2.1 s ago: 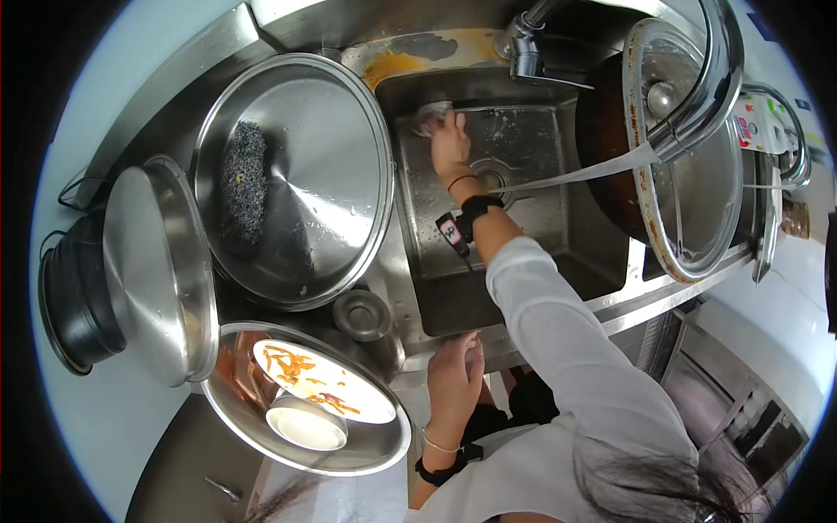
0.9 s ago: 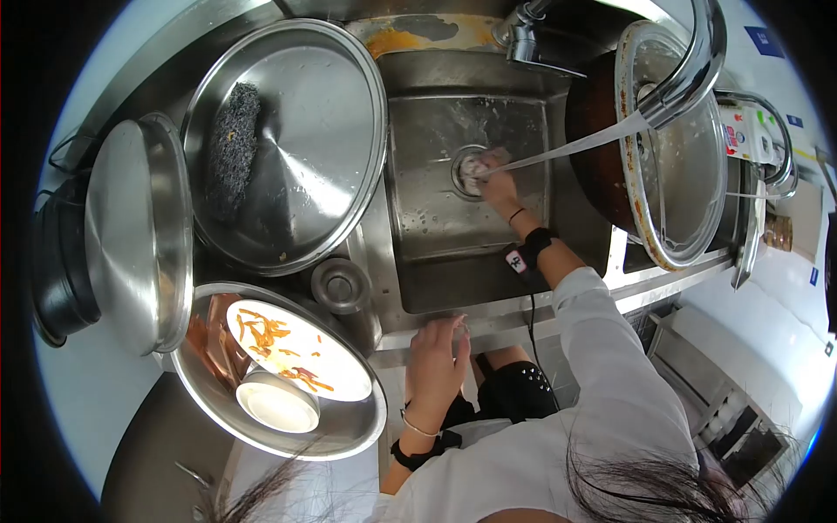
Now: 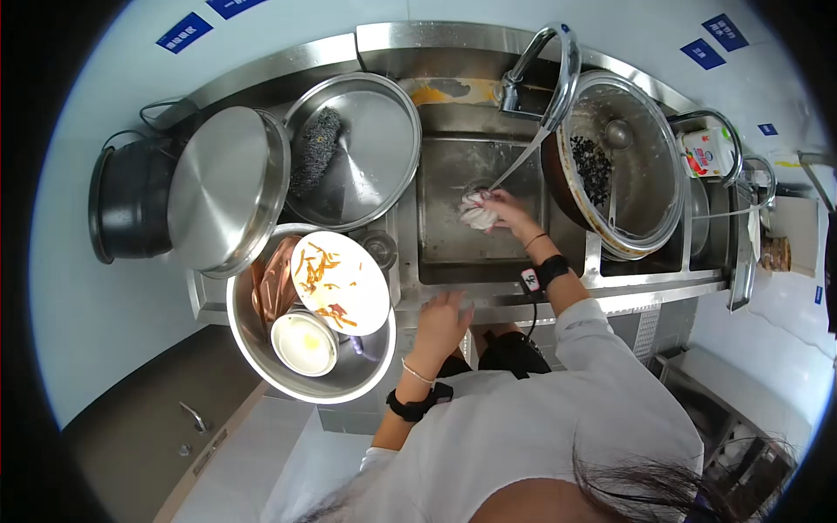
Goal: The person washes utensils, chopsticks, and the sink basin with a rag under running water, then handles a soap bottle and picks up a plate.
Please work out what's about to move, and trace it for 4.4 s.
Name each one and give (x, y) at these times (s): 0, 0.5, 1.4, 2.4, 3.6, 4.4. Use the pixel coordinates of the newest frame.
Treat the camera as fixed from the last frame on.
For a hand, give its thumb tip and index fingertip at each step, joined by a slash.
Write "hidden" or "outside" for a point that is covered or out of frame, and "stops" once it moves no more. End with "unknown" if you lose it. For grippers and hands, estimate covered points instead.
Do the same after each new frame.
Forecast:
pale dish rag: (477, 211) (452, 192) (474, 261) (386, 247) (409, 238) (669, 253)
round metal sink stopper: (378, 248) (378, 248) hidden (422, 285) (489, 197) (490, 199)
left hand: (469, 310)/(462, 296) (455, 321)/(443, 307) (395, 250)/(377, 225) (430, 307)/(426, 270) (416, 253)/(400, 229) (519, 265)/(513, 252)
right hand: (482, 201)/(486, 196) (451, 186)/(459, 178) (474, 261)/(482, 250) (394, 249)/(390, 237) (491, 204)/(495, 206) (680, 253)/(673, 248)

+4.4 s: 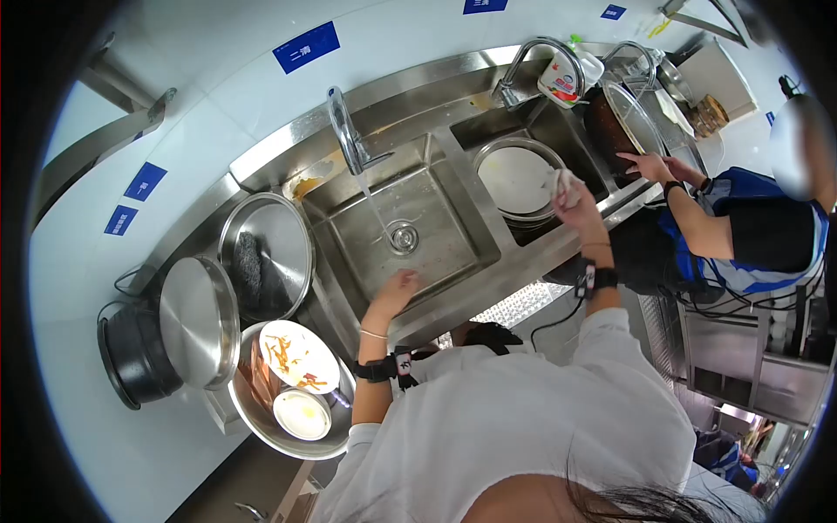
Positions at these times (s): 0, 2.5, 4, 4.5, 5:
pale dish rag: (562, 187) (595, 172) hidden hidden hidden
left hand: (418, 278)/(414, 271) (405, 329)/(390, 322) (384, 293)/(390, 289) (404, 310)/(393, 300) (488, 364)/(488, 355)
right hand: (573, 180)/(564, 180) (619, 166)/(602, 158) (418, 211)/(411, 214) (441, 268)/(441, 240) (541, 376)/(538, 369)

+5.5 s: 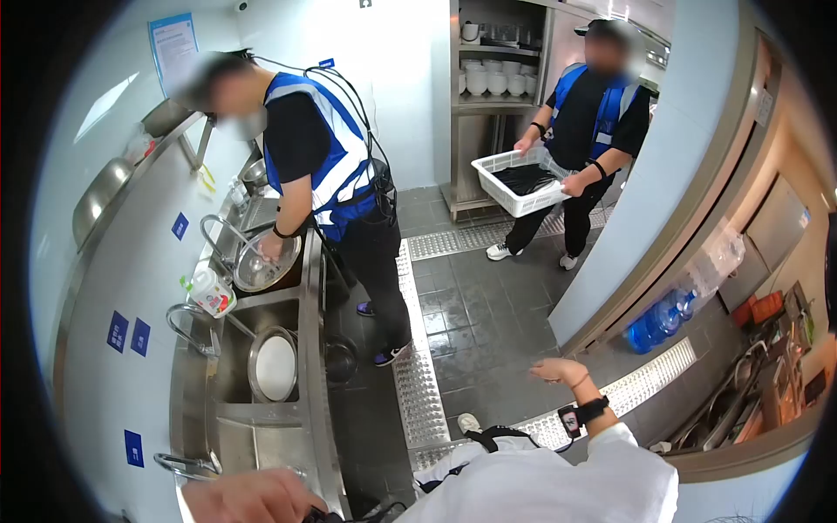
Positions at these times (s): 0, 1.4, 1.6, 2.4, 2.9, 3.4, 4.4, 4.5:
left hand: outside (362, 427)/(370, 413) (329, 470)/(338, 455) (92, 336)/(56, 326) (104, 218)/(80, 206) (123, 201)/(96, 199) (256, 411)/(259, 417) (262, 413)/(264, 418)
right hand: (531, 373)/(535, 378) (635, 154)/(633, 133) (498, 132)/(487, 112) (267, 255)/(264, 253) (286, 250)/(285, 248) (284, 256)/(286, 257) (196, 284)/(205, 279) (196, 284)/(205, 278)

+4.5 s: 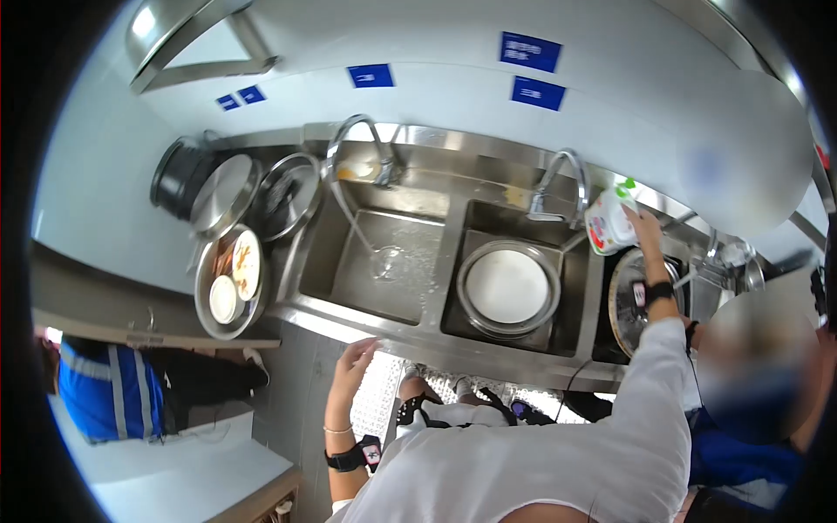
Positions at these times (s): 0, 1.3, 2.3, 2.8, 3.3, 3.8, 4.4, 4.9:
white soap bottle with green pump: (612, 221) (350, 301) (361, 282) (375, 279) (404, 301) stops
left hand: (373, 350)/(375, 341) (328, 330)/(313, 295) (340, 292)/(339, 281) (357, 288)/(356, 285) (380, 297)/(394, 280) stops
right hand: (625, 208)/(633, 219) (350, 308)/(362, 302) (370, 272)/(385, 259) (387, 229)/(394, 241) (414, 243)/(424, 250) (424, 240)/(429, 260) stops

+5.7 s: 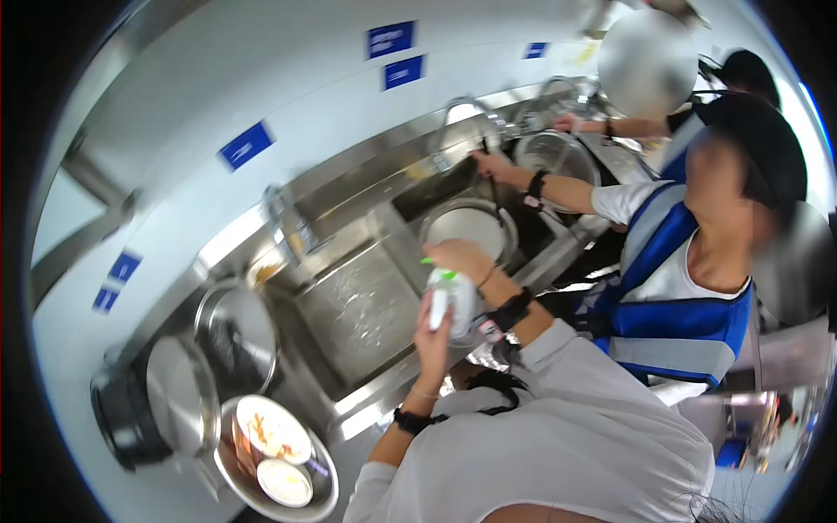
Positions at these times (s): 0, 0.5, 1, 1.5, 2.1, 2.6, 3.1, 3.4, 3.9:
left hand: (448, 312)/(438, 295) (449, 313)/(449, 305) (448, 319)/(441, 305) (447, 318)/(436, 304) (446, 316)/(436, 307) (446, 322)/(431, 309) stops
right hand: (433, 260)/(438, 256) (435, 257)/(443, 257) (425, 248)/(437, 257) (425, 249)/(435, 259) (423, 252)/(436, 256) (412, 262)/(431, 264) (415, 258)/(431, 262) (407, 264)/(428, 268) (404, 266)/(425, 268)

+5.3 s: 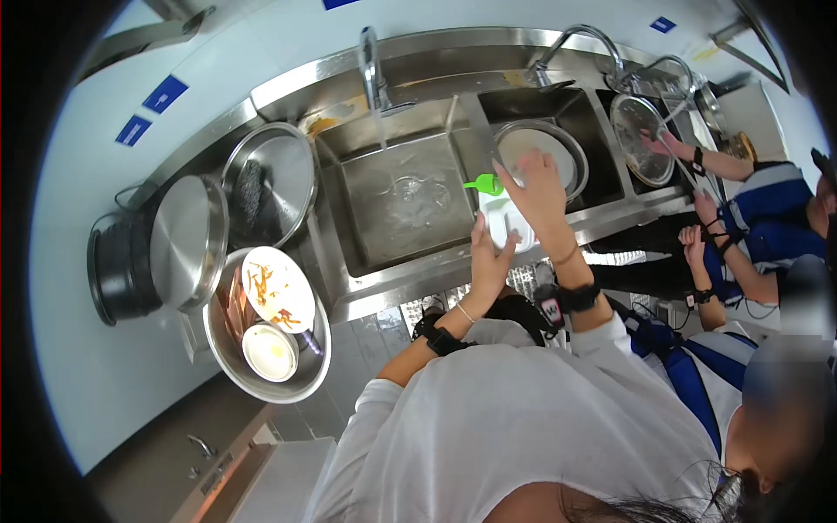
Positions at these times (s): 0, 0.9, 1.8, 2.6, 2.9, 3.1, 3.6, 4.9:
white soap bottle with green pump: (505, 218) (610, 140) (607, 74) (600, 72) stops
left hand: (515, 237)/(498, 219) (591, 175)/(580, 159) (560, 180)/(554, 171) (656, 272)/(651, 263) (664, 287)/(658, 273) (669, 299)/(662, 283) (620, 353)/(618, 344) (336, 319)/(349, 309)
right hand: (494, 175)/(519, 168) (624, 128)/(634, 112) (615, 61)/(625, 51) (636, 142)/(640, 143) (632, 144)/(626, 139) (638, 149)/(628, 141) (661, 152)/(657, 144) (452, 227)/(447, 219)

